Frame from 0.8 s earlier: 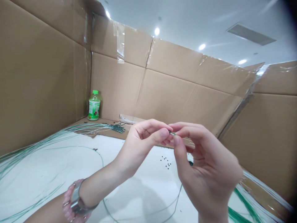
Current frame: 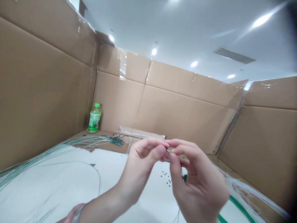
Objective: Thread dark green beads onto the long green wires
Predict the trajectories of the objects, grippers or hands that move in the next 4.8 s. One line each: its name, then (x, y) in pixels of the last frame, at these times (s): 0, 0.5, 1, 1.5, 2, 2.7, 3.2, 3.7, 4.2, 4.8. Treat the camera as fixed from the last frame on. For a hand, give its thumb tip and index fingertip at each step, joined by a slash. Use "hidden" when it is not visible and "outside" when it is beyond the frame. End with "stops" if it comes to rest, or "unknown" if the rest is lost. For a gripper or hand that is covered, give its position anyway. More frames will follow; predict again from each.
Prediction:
long green and white wire pair with beads: (178, 214) (178, 208) (181, 206) (180, 205) (173, 203) (176, 207) (171, 218) outside outside outside
left hand: (168, 145)/(169, 149) (169, 150)/(172, 152) (165, 150)/(166, 157) (166, 148)/(170, 153) (166, 146)/(167, 151) (164, 148)/(165, 155) (160, 147)/(159, 154) (165, 146)/(163, 153) (169, 149)/(168, 152) (167, 174)/(166, 170)
right hand: (170, 157)/(171, 158) (169, 155)/(170, 156) (169, 149)/(168, 158) (168, 148)/(166, 155) (169, 155)/(167, 156) (169, 156)/(169, 159) (165, 153)/(165, 151) (165, 151)/(165, 154) (190, 137)/(190, 143) (198, 140)/(199, 148)

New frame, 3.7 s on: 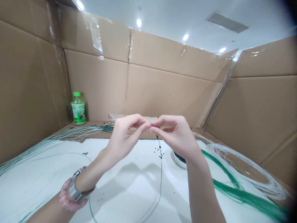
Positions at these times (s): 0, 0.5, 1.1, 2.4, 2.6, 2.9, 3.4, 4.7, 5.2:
long green and white wire pair with beads: (156, 206) (159, 196) (171, 191) (124, 204) (124, 204) (125, 205) (124, 205) (121, 204) (122, 205)
left hand: (150, 124)/(148, 131) (158, 128)/(157, 130) (159, 150)/(158, 147) (146, 125)/(147, 123) (145, 124)/(148, 122) (145, 124)/(148, 122) (143, 126)/(150, 124) (147, 129)/(150, 127) (145, 130)/(150, 126)
right hand: (148, 129)/(149, 131) (173, 111)/(173, 118) (180, 113)/(181, 120) (151, 129)/(148, 127) (151, 131)/(147, 127) (150, 131)/(145, 128) (153, 131)/(148, 127) (150, 131)/(146, 129) (148, 128)/(151, 130)

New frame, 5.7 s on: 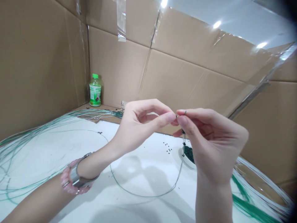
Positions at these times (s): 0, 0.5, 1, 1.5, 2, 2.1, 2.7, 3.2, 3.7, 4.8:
long green and white wire pair with beads: (146, 196) (148, 197) (147, 199) (140, 209) (138, 208) (138, 208) (136, 207) (137, 205) (139, 206) (135, 202)
left hand: (176, 116)/(180, 119) (175, 117)/(180, 118) (172, 113)/(173, 118) (173, 113)/(170, 121) (173, 115)/(170, 121) (173, 116)/(169, 121) (173, 115)/(170, 120) (173, 116)/(170, 120) (173, 118)/(170, 121) (174, 116)/(170, 124)
right hand: (180, 119)/(181, 117) (179, 117)/(182, 117) (178, 120)/(180, 117) (178, 127)/(177, 128) (179, 126)/(178, 130) (179, 126)/(177, 130) (179, 127)/(177, 128) (178, 128)/(179, 129) (181, 127)/(178, 131) (175, 132)/(178, 135)

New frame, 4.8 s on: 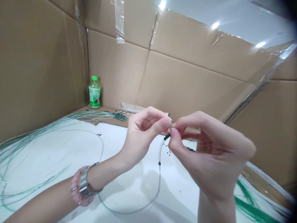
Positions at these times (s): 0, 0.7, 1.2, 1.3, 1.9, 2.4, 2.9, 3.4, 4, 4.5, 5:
long green and white wire pair with beads: (132, 212) (136, 216) (138, 217) (136, 215) (136, 214) (138, 212) (135, 205) (135, 204) (162, 203) (180, 196) (186, 189)
dark green bead: hidden (172, 122) (173, 124) (172, 123) (167, 122) (158, 129) (165, 122) hidden hidden hidden hidden
left hand: (172, 119)/(169, 127) (172, 118)/(170, 129) (174, 120)/(171, 129) (172, 119)/(170, 125) (167, 121)/(170, 127) (156, 132)/(157, 133) (156, 116)/(156, 125) (160, 114)/(159, 124) (184, 111)/(180, 120) (176, 125)/(171, 127) (168, 141)/(168, 139)
right hand: (174, 135)/(177, 139) (177, 133)/(178, 136) (175, 130)/(176, 136) (175, 128)/(176, 132) (170, 128)/(169, 127) (163, 131)/(161, 133) (167, 128)/(169, 132) (164, 121)/(167, 126) (186, 111)/(190, 121) (205, 111)/(210, 123) (217, 110)/(221, 117)

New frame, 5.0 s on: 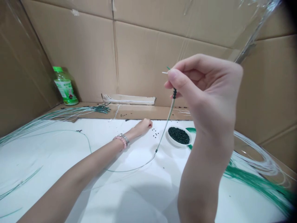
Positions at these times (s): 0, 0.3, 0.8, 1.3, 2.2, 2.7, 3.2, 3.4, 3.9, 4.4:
long green and white wire pair with beads: (130, 170) (118, 176) (77, 209) (80, 201) hidden hidden hidden hidden hidden hidden
dark green bead: hidden hidden hidden hidden (103, 78) (100, 84) (95, 91) (96, 89) hidden hidden
left hand: (155, 125)/(155, 123) (139, 96)/(143, 97) (78, 63)/(100, 58) (83, 65)/(104, 59) (103, 73)/(112, 76) (106, 86)/(97, 77) unknown
right hand: (169, 73)/(170, 80) (152, 80)/(154, 86) (101, 114)/(95, 121) (104, 111)/(101, 123) unknown

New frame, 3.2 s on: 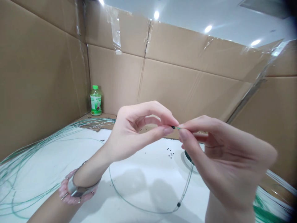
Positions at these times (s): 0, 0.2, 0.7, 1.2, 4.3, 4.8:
long green and white wire pair with beads: (146, 211) (145, 212) (148, 211) (148, 211) hidden (205, 192)
left hand: (172, 129)/(181, 127) (171, 127)/(181, 126) (178, 125)/(178, 124) (179, 124)/(178, 123) unknown
right hand: (180, 138)/(180, 136) (180, 136)/(180, 136) (182, 132)/(183, 139) (184, 131)/(183, 135) unknown

